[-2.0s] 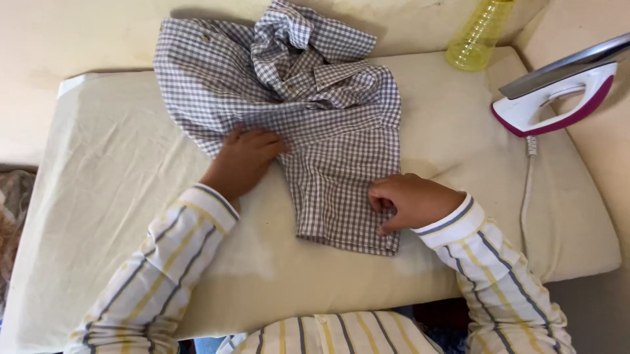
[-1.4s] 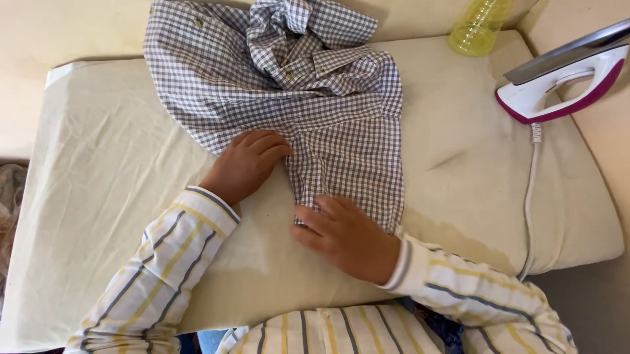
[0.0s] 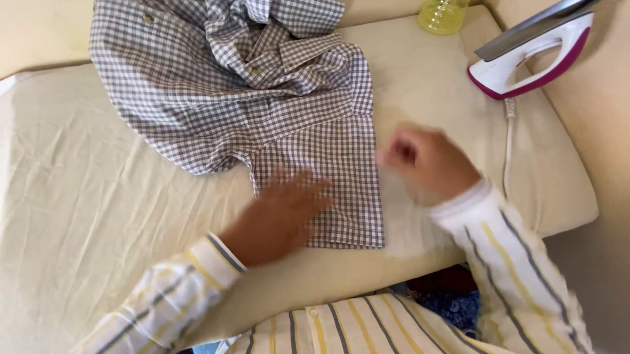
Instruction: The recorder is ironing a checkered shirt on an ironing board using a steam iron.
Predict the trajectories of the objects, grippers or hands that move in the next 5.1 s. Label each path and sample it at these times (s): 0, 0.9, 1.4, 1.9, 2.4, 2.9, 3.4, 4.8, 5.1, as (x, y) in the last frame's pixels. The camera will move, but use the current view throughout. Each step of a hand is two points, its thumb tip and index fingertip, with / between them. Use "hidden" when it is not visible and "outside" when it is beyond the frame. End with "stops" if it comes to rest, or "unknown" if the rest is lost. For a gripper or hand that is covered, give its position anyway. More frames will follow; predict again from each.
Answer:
grey and white checkered shirt: (258, 106) (267, 103) (266, 101) (267, 98) (273, 94) (265, 88) (267, 96) (263, 113) (264, 116)
white and magenta steam iron: (534, 53) (534, 53) (534, 53) (534, 53) (534, 53) (542, 28) (463, 32) (325, 148) (326, 182)
left hand: (312, 228)/(332, 199) (340, 223)/(354, 175) (278, 200)/(285, 148) (276, 176)/(281, 142) (282, 199)/(278, 136) (288, 248)/(309, 205) (259, 173)/(261, 155) (223, 160)/(247, 141) (223, 160)/(247, 143)
right hand: (384, 163)/(391, 159) (359, 98)/(371, 91) (343, 149)/(362, 99) (310, 283)/(276, 233) (374, 268)/(349, 216) (544, 48)/(571, 49) (476, 23)/(489, 23) (301, 161)/(326, 137) (319, 205)/(328, 178)

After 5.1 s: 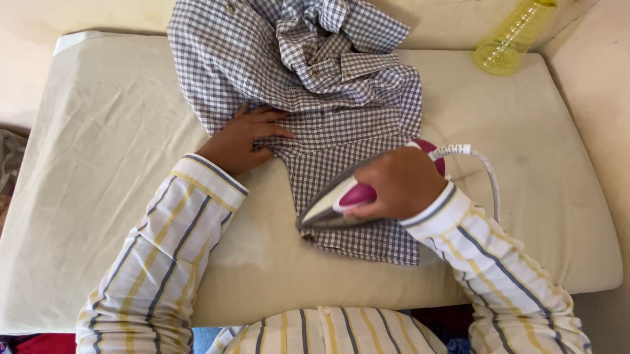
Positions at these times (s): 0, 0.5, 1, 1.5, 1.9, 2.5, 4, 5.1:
white and magenta steam iron: (364, 192) (373, 182) (387, 184) (379, 179) (378, 214) (367, 193) (416, 210) (377, 196)
left hand: (263, 151)/(290, 139) (262, 150)/(289, 139) (302, 241)/(301, 218) (293, 247)/(287, 242) (281, 206)/(281, 203) (272, 159)/(281, 166) (266, 155)/(281, 158) (266, 153)/(283, 159)
right hand: (354, 213)/(367, 188) (352, 197)/(372, 175) (363, 192)/(392, 175) (354, 187)/(381, 167) (365, 241)/(381, 210) (352, 216)/(369, 188) (398, 232)/(415, 206) (352, 216)/(375, 194)

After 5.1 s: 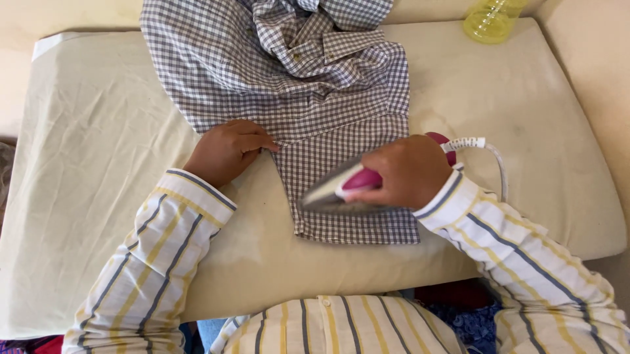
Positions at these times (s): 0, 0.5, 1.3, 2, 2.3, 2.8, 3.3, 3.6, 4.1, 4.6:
white and magenta steam iron: (374, 179) (353, 188) (343, 191) (418, 126) (426, 132) (418, 115) (412, 163) (414, 169) (414, 180) (375, 177)
right hand: (350, 200)/(372, 177) (335, 214)/(352, 182) (320, 213)/(337, 185) (393, 126)/(424, 113) (408, 146)/(428, 124) (392, 113)/(426, 96) (395, 174)/(412, 154) (393, 187)/(410, 161) (396, 195)/(415, 169) (354, 190)/(372, 171)

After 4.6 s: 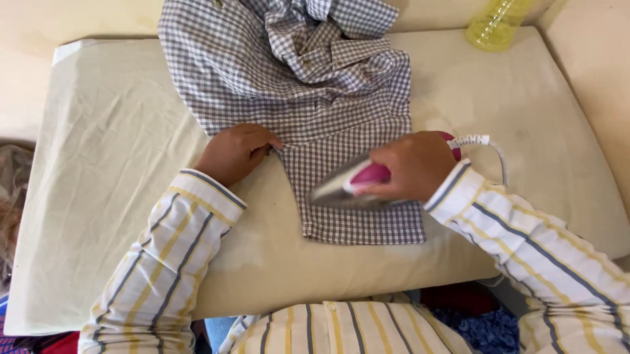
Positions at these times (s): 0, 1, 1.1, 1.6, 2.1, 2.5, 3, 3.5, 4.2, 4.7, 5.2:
white and magenta steam iron: (380, 179) (351, 196) (356, 200) (372, 197) (412, 195) (435, 181) (385, 172) (442, 119) (442, 115) (417, 116) (377, 135)
left hand: (265, 144)/(277, 146) (262, 145)/(275, 145) (261, 145)/(275, 144) (261, 148)/(273, 147) (258, 147)/(271, 148) (265, 154)/(274, 148) (282, 160)/(281, 141) (278, 150)/(277, 143) (276, 144)/(278, 140) (270, 143)/(278, 138) (258, 148)/(271, 141)
right hand: (360, 192)/(378, 173) (335, 228)/(350, 198) (347, 234)/(355, 200) (351, 225)/(373, 196) (392, 215)/(415, 189) (417, 200)/(440, 174) (365, 187)/(386, 159) (418, 108)/(451, 102) (419, 112)/(449, 102) (392, 115)/(425, 111) (359, 152)/(380, 126)

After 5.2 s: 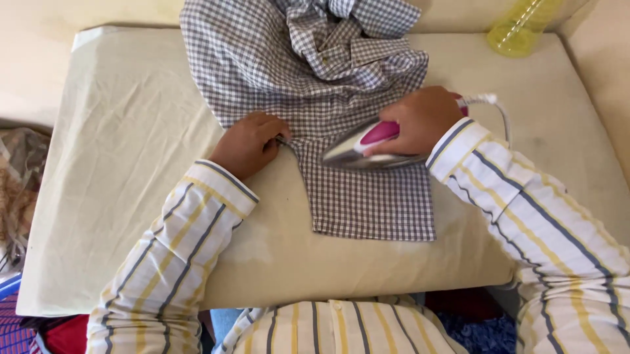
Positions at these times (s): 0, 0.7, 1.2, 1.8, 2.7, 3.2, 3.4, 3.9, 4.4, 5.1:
white and magenta steam iron: (390, 138) (354, 148) (366, 208) (378, 216) (423, 209) (384, 176) (377, 152) (438, 148) (433, 133) (388, 166)
left hand: (271, 143)/(284, 137) (268, 143)/(282, 135) (275, 142)/(280, 149) (307, 184)/(301, 173) (311, 195)/(302, 166) (313, 198)/(305, 119) (313, 199)/(300, 117) (310, 198)/(307, 133) (309, 199)/(306, 135) (309, 198)/(301, 135)
right hand: (372, 153)/(394, 129) (335, 158)/(359, 137) (351, 233)/(365, 203) (363, 240)/(382, 212) (403, 233)/(425, 205) (364, 187)/(389, 165) (358, 156)/(383, 139) (423, 165)/(440, 140) (411, 133)/(437, 121) (373, 188)/(392, 160)

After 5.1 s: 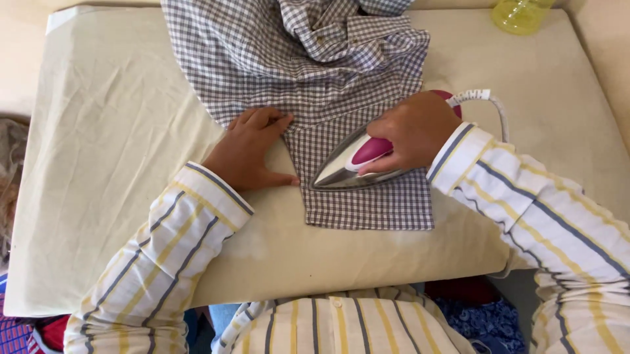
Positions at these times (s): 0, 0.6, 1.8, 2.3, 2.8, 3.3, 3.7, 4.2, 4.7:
white and magenta steam iron: (382, 149) (355, 134) (386, 203) (375, 216) (439, 191) (427, 152) (387, 177) (417, 135) (454, 133)
left hand: (300, 185)/(290, 118) (257, 142)/(277, 105) (282, 155)/(286, 147) (310, 182)/(305, 165) (310, 205)/(296, 165) (309, 209)/(295, 164) (317, 210)/(291, 144) (317, 213)/(290, 140) (312, 216)/(292, 137)
right hand: (367, 173)/(386, 144) (334, 147)/(359, 120) (367, 229)/(391, 200) (356, 241)/(381, 215) (421, 211)/(442, 186) (403, 151)/(434, 138) (365, 189)/(393, 167) (399, 127)/(429, 117) (432, 137)/(464, 118)

